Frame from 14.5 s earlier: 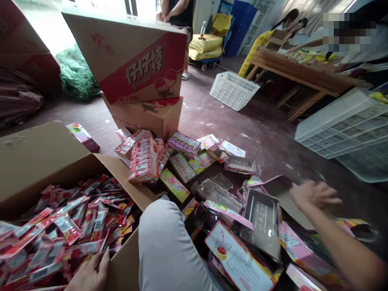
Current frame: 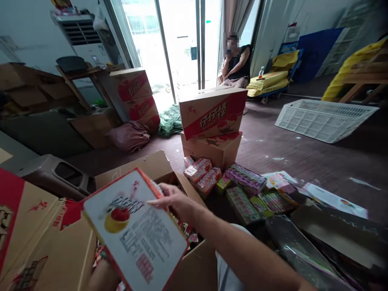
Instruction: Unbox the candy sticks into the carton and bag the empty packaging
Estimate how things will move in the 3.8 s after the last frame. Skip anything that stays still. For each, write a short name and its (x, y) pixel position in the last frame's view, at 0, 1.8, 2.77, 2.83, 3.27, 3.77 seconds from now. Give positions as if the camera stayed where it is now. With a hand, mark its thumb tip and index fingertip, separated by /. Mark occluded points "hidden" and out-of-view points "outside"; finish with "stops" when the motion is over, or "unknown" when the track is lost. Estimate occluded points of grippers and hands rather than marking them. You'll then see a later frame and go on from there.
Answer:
red and white candy display box: (135, 230) (140, 214) (136, 207) (136, 206) (139, 208) (221, 175)
right hand: (152, 207)/(151, 195) (165, 172)/(166, 180) (145, 204)/(155, 173) (147, 201)/(156, 172) unknown

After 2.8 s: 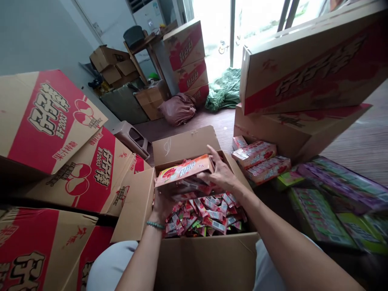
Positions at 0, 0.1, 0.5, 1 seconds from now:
red and white candy display box: (184, 177) (184, 176) (186, 178) (325, 174)
left hand: (158, 181)/(170, 175) (158, 180)/(170, 174) (154, 179)/(170, 172) (232, 218)/(223, 198)

